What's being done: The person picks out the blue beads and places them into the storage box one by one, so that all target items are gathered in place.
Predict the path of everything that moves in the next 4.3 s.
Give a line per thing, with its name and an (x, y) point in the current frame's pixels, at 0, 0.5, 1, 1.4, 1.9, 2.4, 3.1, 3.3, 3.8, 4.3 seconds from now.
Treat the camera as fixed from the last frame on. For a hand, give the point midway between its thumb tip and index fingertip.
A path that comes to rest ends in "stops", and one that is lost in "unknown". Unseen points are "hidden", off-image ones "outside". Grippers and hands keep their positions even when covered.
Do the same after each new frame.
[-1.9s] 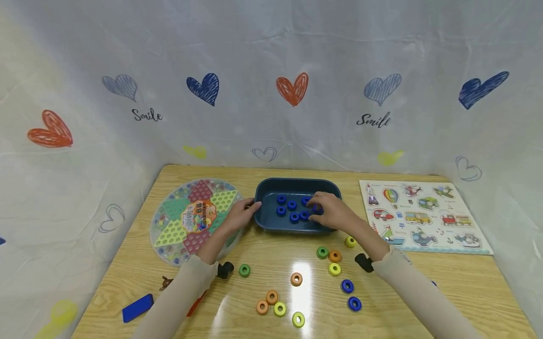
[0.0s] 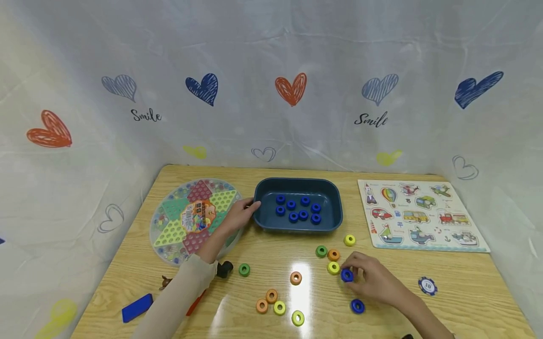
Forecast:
blue ring bead: (347, 275) (333, 236) (315, 214) (310, 217) stops
blue ring bead: (357, 306) (357, 306) (357, 306) (357, 306) (357, 306) (357, 306) (357, 306) (357, 306) (356, 301) (352, 290)
right hand: (341, 280) (327, 241) (308, 218) (305, 220) (304, 221) (311, 219) (341, 281) (346, 295) (350, 307) (347, 295)

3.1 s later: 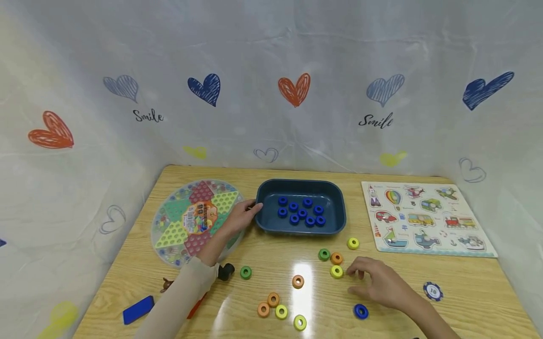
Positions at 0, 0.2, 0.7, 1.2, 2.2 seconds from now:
blue ring bead: (361, 311) (361, 311) (360, 307) (356, 296) (325, 205)
right hand: (345, 285) (350, 299) (353, 312) (351, 300) (321, 209)

